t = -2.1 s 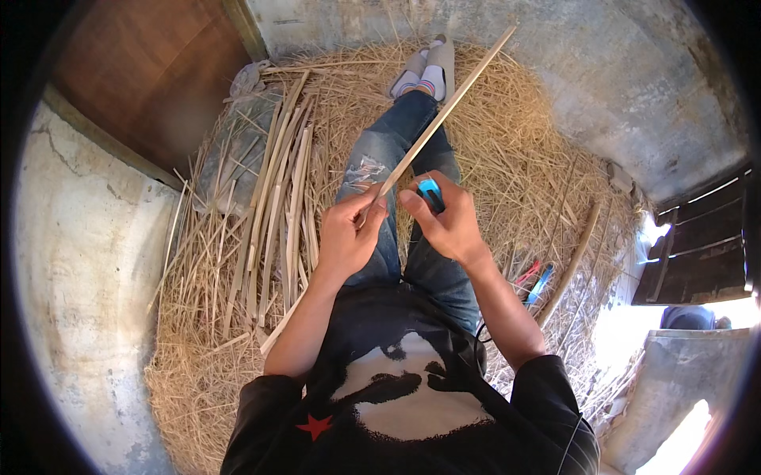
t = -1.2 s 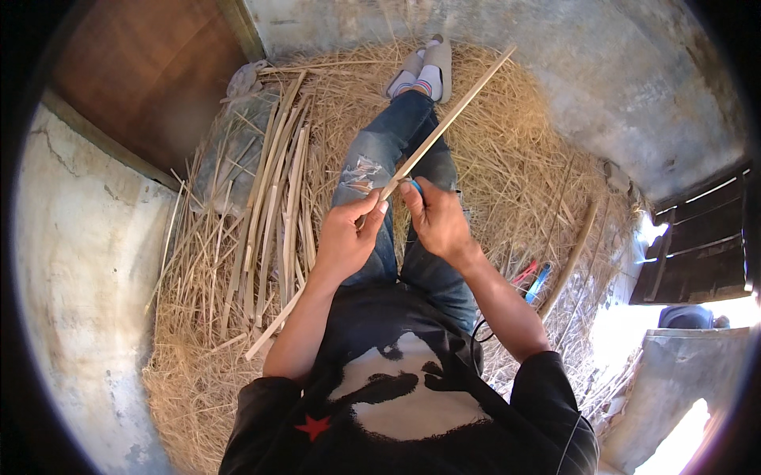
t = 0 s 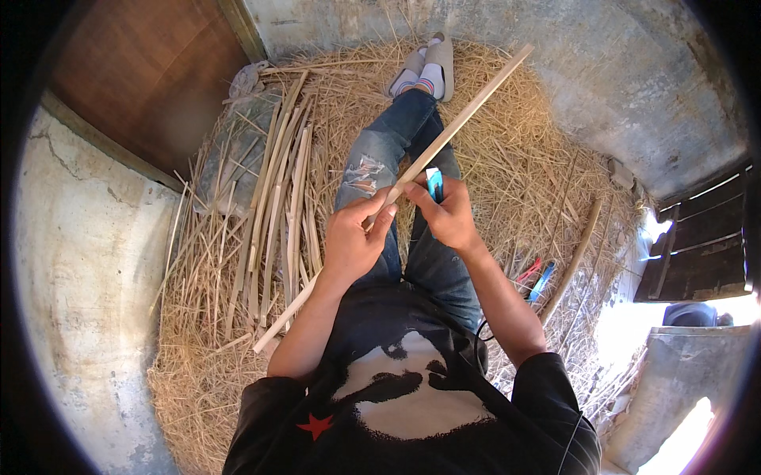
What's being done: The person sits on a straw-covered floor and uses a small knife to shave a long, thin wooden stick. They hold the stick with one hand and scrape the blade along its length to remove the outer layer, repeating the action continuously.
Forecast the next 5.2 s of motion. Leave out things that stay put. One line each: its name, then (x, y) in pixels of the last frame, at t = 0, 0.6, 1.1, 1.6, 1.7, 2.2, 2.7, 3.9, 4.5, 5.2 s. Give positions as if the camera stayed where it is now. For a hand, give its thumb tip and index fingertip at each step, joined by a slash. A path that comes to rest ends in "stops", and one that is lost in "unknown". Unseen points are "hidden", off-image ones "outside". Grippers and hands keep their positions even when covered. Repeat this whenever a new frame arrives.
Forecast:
small blue utility knife: (435, 186) (439, 188) (400, 204) (398, 205) (400, 204) (397, 207) (397, 204) (396, 203) (393, 212) (394, 209)
left hand: (391, 209)/(386, 190) (388, 206)/(385, 185) (385, 204)/(388, 187) (385, 211)/(380, 198) (386, 209)/(382, 198) (389, 214)/(382, 200) (384, 211)/(372, 197) (390, 207)/(389, 203) (397, 222)/(395, 216) (400, 219)/(379, 221)
right hand: (409, 190)/(407, 191) (410, 192)/(411, 195) (400, 210)/(410, 220) (393, 214)/(410, 222) (394, 213)/(413, 218) (395, 215)/(412, 225) (393, 211)/(408, 216) (398, 212)/(410, 223) (400, 224)/(401, 227) (401, 219)/(408, 227)

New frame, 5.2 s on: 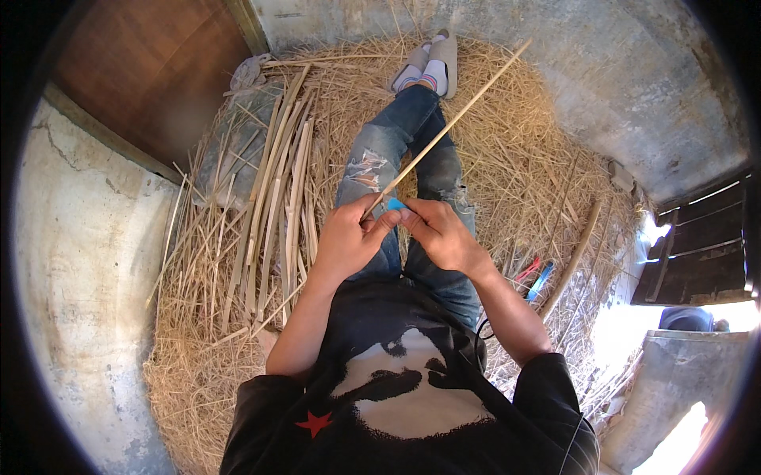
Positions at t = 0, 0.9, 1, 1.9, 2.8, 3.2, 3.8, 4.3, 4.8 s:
small blue utility knife: (396, 204) (391, 207) (393, 209) (392, 208) (393, 204) (399, 191) (433, 184) (447, 164) (434, 174)
left hand: (402, 214)/(381, 216) (398, 217)/(379, 220) (399, 218)/(378, 221) (401, 219)/(377, 225) (394, 213)/(377, 218) (393, 212)/(370, 216) (382, 201)/(377, 202) (382, 208)/(380, 193) (386, 215)/(387, 188)
right hand: (403, 214)/(410, 222) (401, 218)/(408, 218) (402, 219)/(409, 221) (399, 216)/(406, 223) (401, 211)/(411, 219) (400, 196)/(405, 210) (405, 187)/(410, 188) (439, 169)/(443, 172) (436, 173)/(431, 183)

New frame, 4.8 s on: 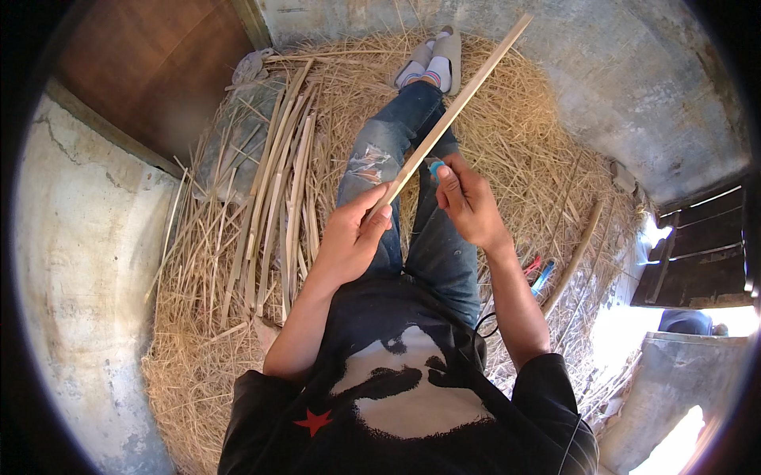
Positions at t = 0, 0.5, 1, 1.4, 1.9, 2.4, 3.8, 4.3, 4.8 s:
long thin wooden stick: (397, 185) (401, 188) (398, 185) (403, 181) (409, 186) (412, 182) (388, 204) (370, 198) (380, 203)
small blue utility knife: (438, 170) (416, 179) (415, 174) (446, 163) (487, 150) (504, 139) (497, 133) (578, 133) (411, 185)
left hand: (388, 210)/(390, 183) (395, 210)/(398, 187) (391, 209)/(387, 186) (392, 209)/(386, 191) (393, 216)/(387, 195) (386, 222)/(381, 202) (381, 221)/(381, 201) (351, 225)/(354, 208) (368, 220)/(369, 206)
right hand: (440, 169)/(435, 179) (420, 185)/(418, 191) (420, 178)/(419, 188) (441, 158)/(441, 173) (457, 150)/(457, 154) (475, 130)/(474, 148) (476, 137)/(477, 143) (571, 130)/(560, 143) (419, 191)/(433, 183)

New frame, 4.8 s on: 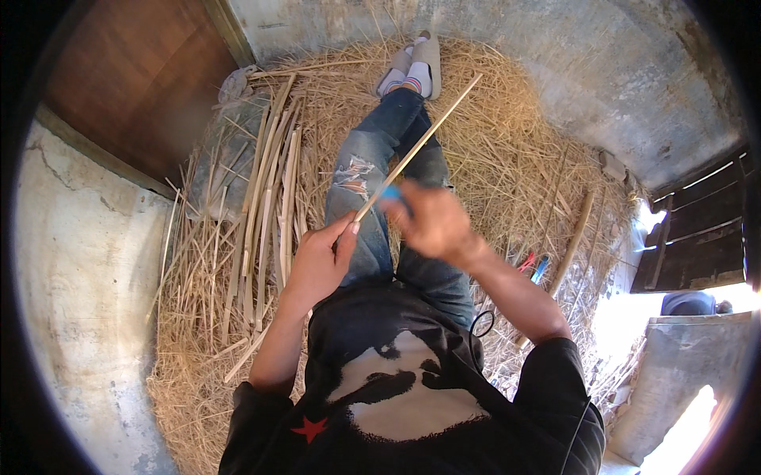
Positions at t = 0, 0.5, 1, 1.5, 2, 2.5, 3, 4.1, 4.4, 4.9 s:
long thin wooden stick: (361, 214) (361, 223) (361, 225) (360, 237) (362, 223) (358, 226) (360, 238) (370, 205) (371, 214) (361, 230)
small blue utility knife: (391, 194) (415, 182) (473, 126) (436, 164) (396, 205) (395, 200) (517, 162) (416, 190) (469, 140) (502, 119)
left hand: (352, 232)/(352, 217) (354, 240)/(352, 225) (354, 241)/(353, 226) (338, 252)/(341, 241) (353, 234)/(361, 231) (350, 243)/(352, 234) (348, 252)/(351, 243) (367, 220)/(360, 204) (367, 229)/(361, 213) (358, 245)/(353, 228)
right hand: (398, 199)/(413, 190) (410, 196)/(424, 186) (453, 145)/(462, 150) (510, 122)/(506, 140) (397, 210)/(408, 202) (404, 202)/(415, 185) (521, 133)/(508, 151) (404, 196)/(413, 189) (450, 145)/(462, 159) (506, 116)/(500, 136)

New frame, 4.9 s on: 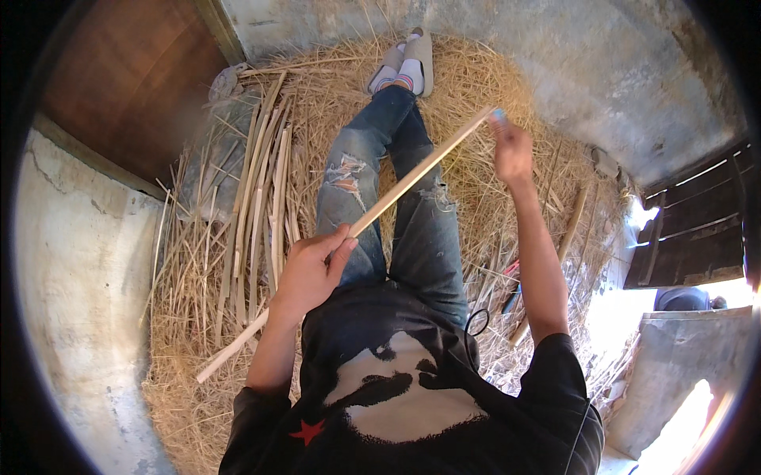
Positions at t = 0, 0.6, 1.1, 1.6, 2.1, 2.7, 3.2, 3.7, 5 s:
long thin wooden stick: (356, 229) (348, 227) (342, 225) (344, 225) (353, 226) (370, 208) (370, 198) (369, 203) (371, 193)
small blue utility knife: (498, 116) (526, 129) (565, 124) (495, 115) (496, 122) hidden hidden hidden (504, 104)
left hand: (352, 245)/(347, 228) (339, 243)/(336, 225) (334, 242)/(328, 226) (337, 242)/(331, 224) (349, 242)/(340, 226) (367, 222)/(358, 206) (371, 213)/(364, 198) (368, 218)/(369, 207) (351, 236)/(347, 212)
right hand: (502, 113)/(495, 133) (501, 119)/(503, 120) (552, 114)/(560, 118) (498, 117)/(498, 137) (486, 130)/(484, 143) (442, 140)/(448, 152) (389, 189)/(402, 189) (418, 150)/(432, 158) (487, 96)/(481, 101)

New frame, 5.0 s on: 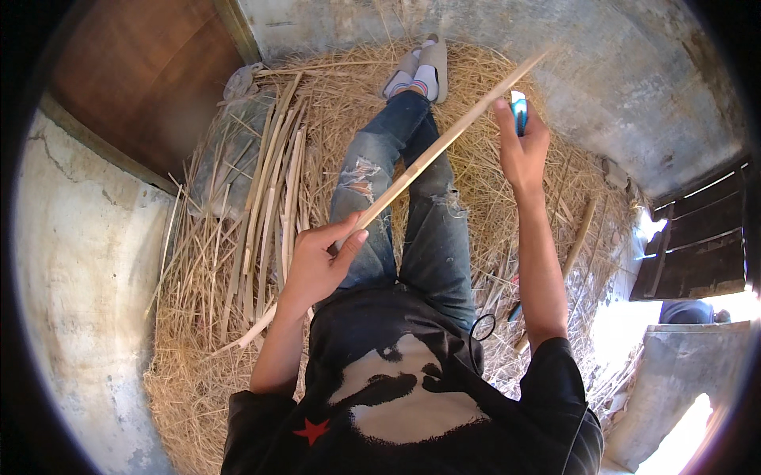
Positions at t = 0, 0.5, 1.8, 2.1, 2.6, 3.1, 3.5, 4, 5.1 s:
small blue utility knife: (520, 114) (469, 133) (461, 161) (453, 172) (508, 163) (460, 187) (455, 182) (485, 172) (396, 215)
left hand: (366, 237)/(363, 214) (364, 232)/(359, 217) (372, 226)/(364, 209) (372, 232)/(365, 216) (370, 226)/(363, 215) (375, 225)/(366, 210) (374, 225)/(366, 208) (383, 225)/(377, 212) (373, 230)/(378, 227)
right hand: (503, 105)/(497, 110) (457, 136)/(464, 140) (436, 167)/(440, 172) (431, 184)/(435, 185) (476, 163)/(485, 152) (430, 179)/(438, 167) (433, 179)/(439, 168) (453, 161)/(462, 154) (402, 215)/(419, 206)

